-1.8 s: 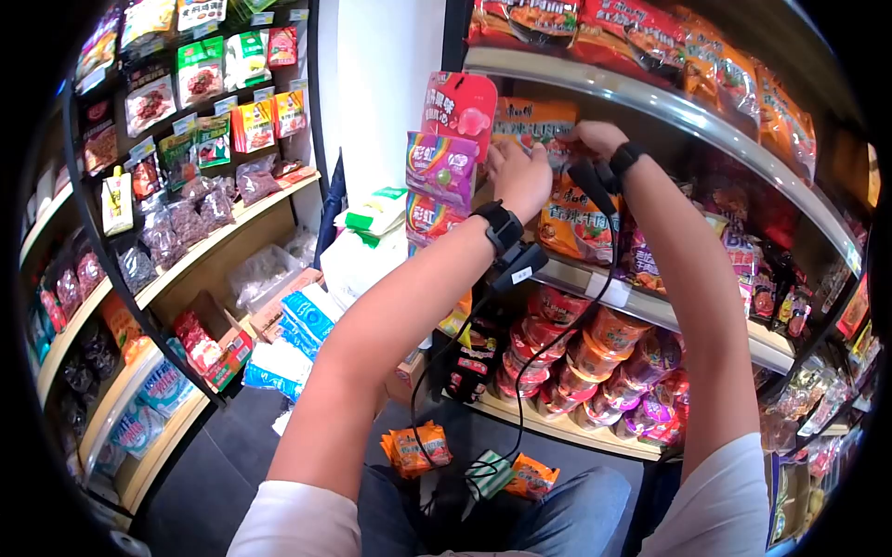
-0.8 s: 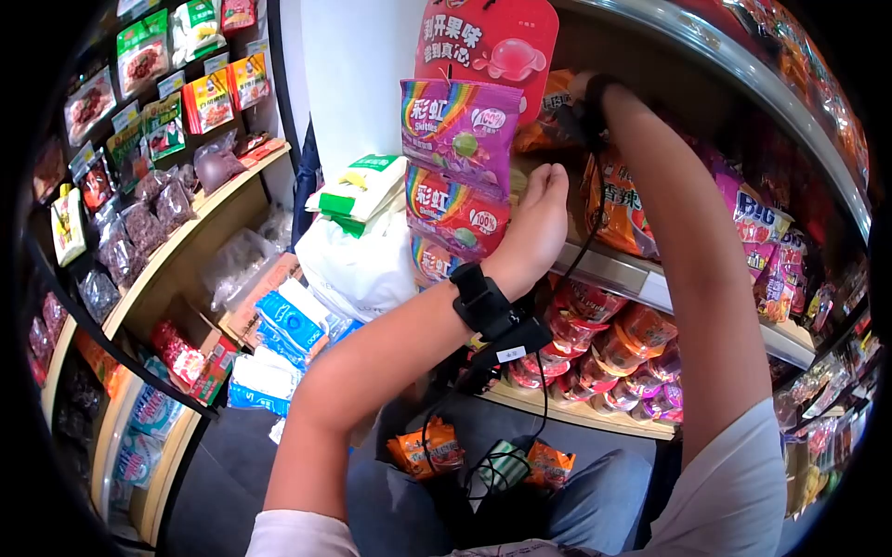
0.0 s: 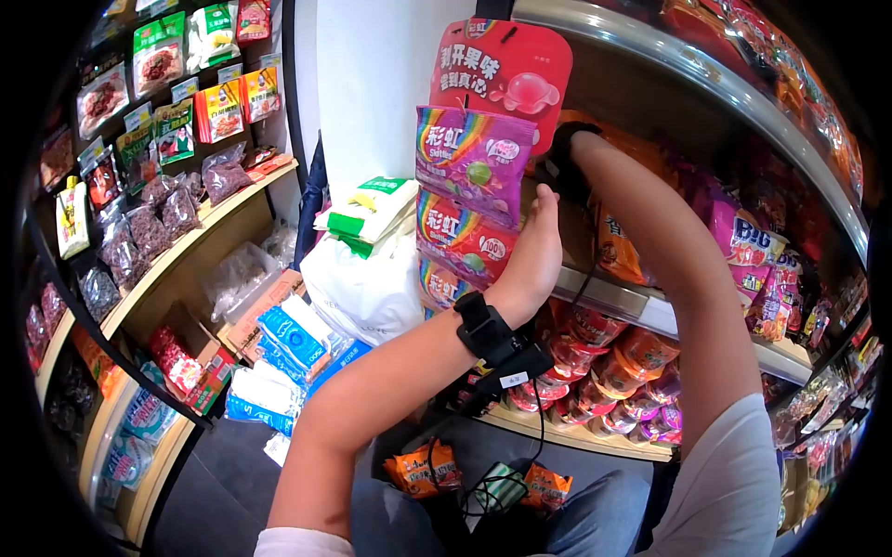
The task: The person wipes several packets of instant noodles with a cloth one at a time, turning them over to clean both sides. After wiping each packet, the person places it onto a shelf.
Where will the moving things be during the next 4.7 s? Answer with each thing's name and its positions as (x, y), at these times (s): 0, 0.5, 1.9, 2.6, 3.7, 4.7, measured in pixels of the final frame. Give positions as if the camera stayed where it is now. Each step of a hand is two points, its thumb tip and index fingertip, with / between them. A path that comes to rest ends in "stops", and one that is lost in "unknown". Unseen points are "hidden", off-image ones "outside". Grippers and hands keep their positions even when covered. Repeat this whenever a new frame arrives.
right hand: (533, 154)/(532, 138) (535, 139)/(536, 132) (562, 126)/(566, 126) (559, 136)/(563, 137) (585, 161)/(576, 175) (448, 455)/(448, 460)

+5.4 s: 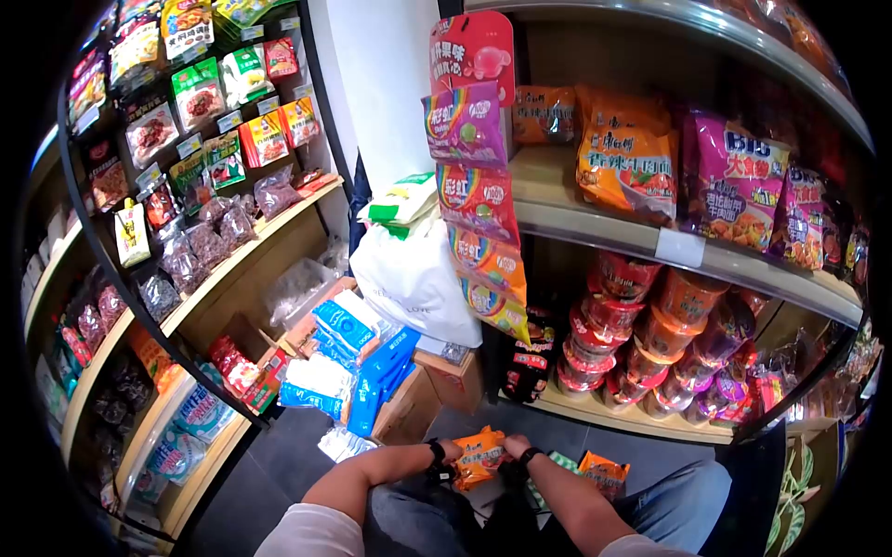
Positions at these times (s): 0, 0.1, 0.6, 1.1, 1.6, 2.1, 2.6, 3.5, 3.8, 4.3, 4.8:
orange instant noodle packet: (478, 457) (478, 457) (479, 457) (526, 396) (624, 125) (583, 107) (563, 100) (554, 109) (556, 109) (567, 107) hidden
left hand: (463, 450)/(459, 453) (460, 448)/(456, 452) (459, 450)/(454, 453) (492, 382)/(494, 377) (608, 99)/(580, 100) (548, 36)/(499, 45) (514, 69)/(517, 91) (523, 76)/(520, 106) (526, 77)/(555, 92) (532, 61)/(569, 81) (503, 342)/(520, 353)
right hand: (496, 439)/(499, 445) (498, 439)/(501, 444) (500, 444)/(506, 446) (560, 395)/(559, 392) (658, 103)/(655, 109) (565, 65)/(566, 73) (572, 61)/(571, 70) (585, 46)/(587, 58) (584, 47)/(584, 60) (580, 24)/(566, 50) (563, 335)/(547, 356)

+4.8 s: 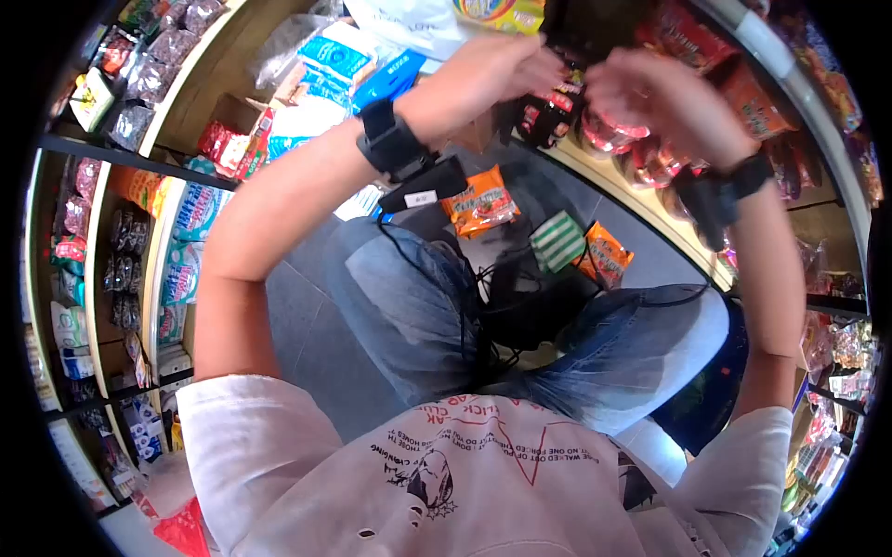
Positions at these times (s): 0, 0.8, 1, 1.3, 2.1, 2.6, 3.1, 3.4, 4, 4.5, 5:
left hand: (538, 35)/(558, 61) (451, 187)/(459, 197) (459, 195)/(459, 199) (462, 178)/(463, 175) unknown
right hand: (623, 48)/(595, 73) (494, 168)/(494, 188) (493, 181)/(490, 192) (512, 167)/(507, 176) unknown

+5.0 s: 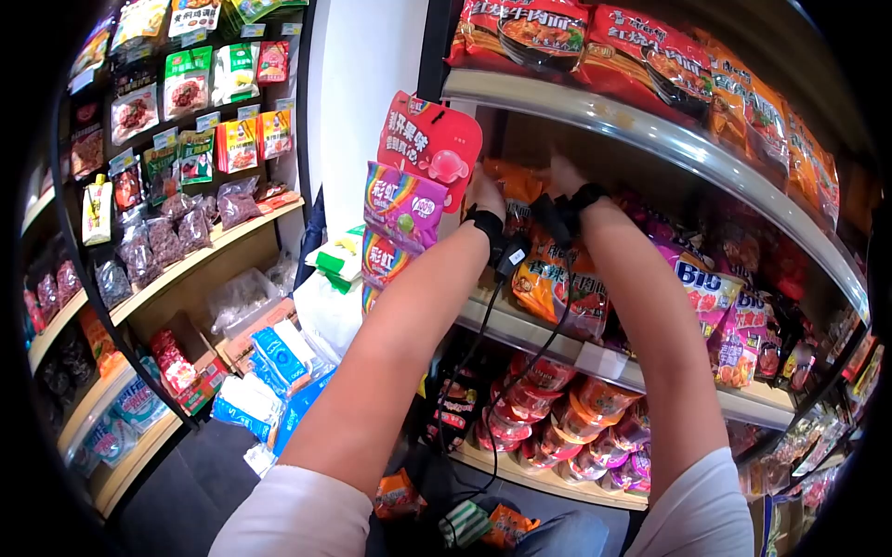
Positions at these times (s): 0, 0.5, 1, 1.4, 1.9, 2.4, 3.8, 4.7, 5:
orange instant noodle packet: (397, 494) (397, 494) (397, 494) (387, 494) (391, 495) (456, 466) (506, 192) stops
left hand: (473, 160)/(491, 165) (539, 171)/(556, 205) (374, 431)/(389, 446) (364, 482)/(363, 486) (374, 488)/(373, 490) (424, 474)/(429, 448) (491, 194)/(484, 194) (496, 198)/(470, 194) (502, 211)/(462, 199)
right hand: (553, 132)/(545, 145) (584, 189)/(567, 217) (461, 477)/(465, 482) (413, 487)/(413, 492) (409, 487)/(408, 490) (501, 475)/(493, 458) (544, 152)/(520, 190) (556, 146)/(552, 166) (563, 152)/(555, 172)

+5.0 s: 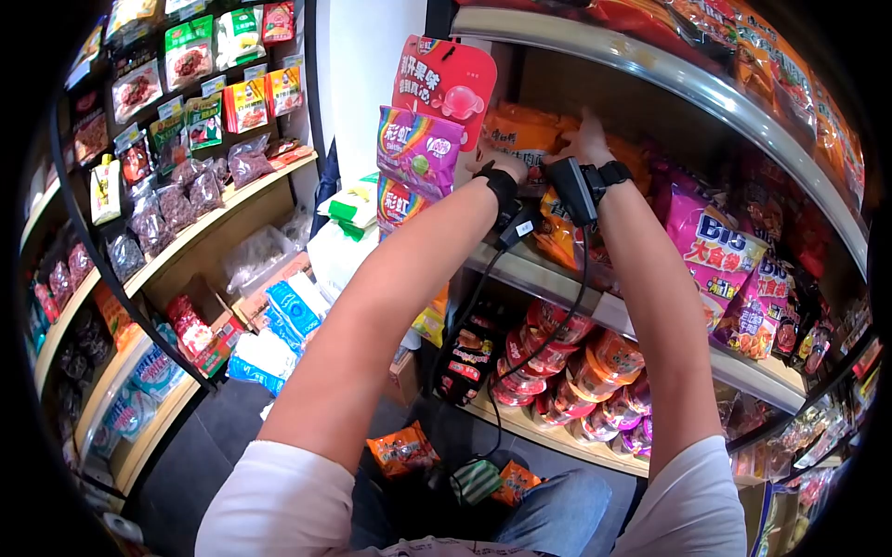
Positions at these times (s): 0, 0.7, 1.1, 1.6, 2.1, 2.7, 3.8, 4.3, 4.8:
orange instant noodle packet: (401, 450) (401, 450) (401, 450) (401, 450) (399, 447) (438, 425) (521, 138) (510, 138) (523, 151)
left hand: (519, 155)/(478, 143) (509, 154)/(493, 147) (554, 178)/(569, 178) (361, 406)/(366, 410) (373, 434)/(385, 435) (428, 428)/(429, 415) (525, 116)/(481, 113) (502, 107)/(487, 120) (511, 126)/(475, 130)
right hand: (583, 96)/(575, 118) (602, 97)/(568, 118) (612, 192)/(574, 205) (440, 426)/(441, 434) (420, 434)/(420, 441) (461, 430)/(458, 421) (585, 102)/(547, 129) (568, 109)/(519, 115) (570, 111)/(552, 145)

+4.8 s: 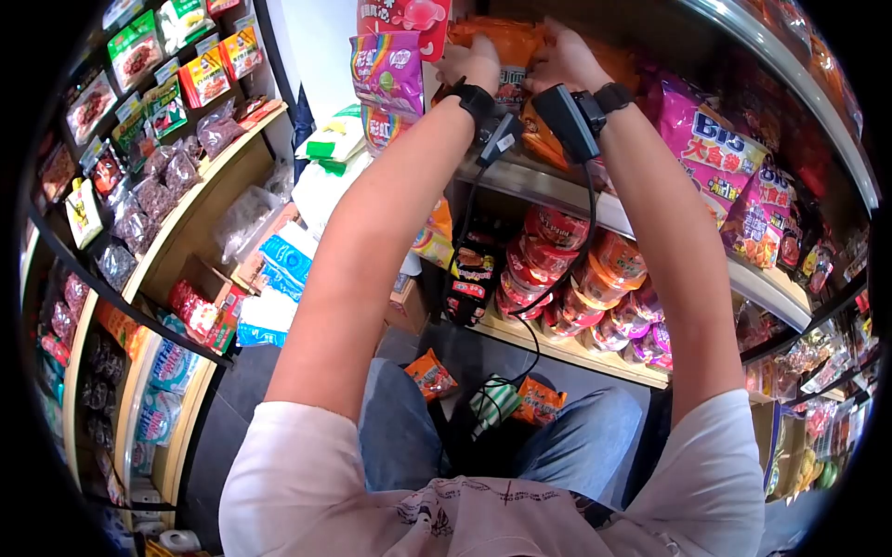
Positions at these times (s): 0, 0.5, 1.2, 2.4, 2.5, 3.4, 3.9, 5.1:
orange instant noodle packet: (499, 58) (498, 59) (492, 74) (518, 57) (526, 65) hidden hidden hidden
orange instant noodle packet: (431, 375) (431, 375) (431, 375) (431, 375) (431, 375) (420, 375) (424, 381) (576, 33)
left hand: (483, 34)/(445, 44) (475, 45)/(467, 59) (457, 92)/(474, 107) (509, 16)/(531, 40) (519, 17)/(537, 42) (394, 364)/(405, 365) (406, 375)/(417, 372) (567, 24)/outside
right hand: (544, 14)/(529, 51) (552, 23)/(525, 60) (616, 97)/(542, 113) (576, 284)/(543, 281) (574, 291)/(545, 291) (455, 361)/(453, 368) (437, 359)/(428, 370) (651, 37)/(601, 49)

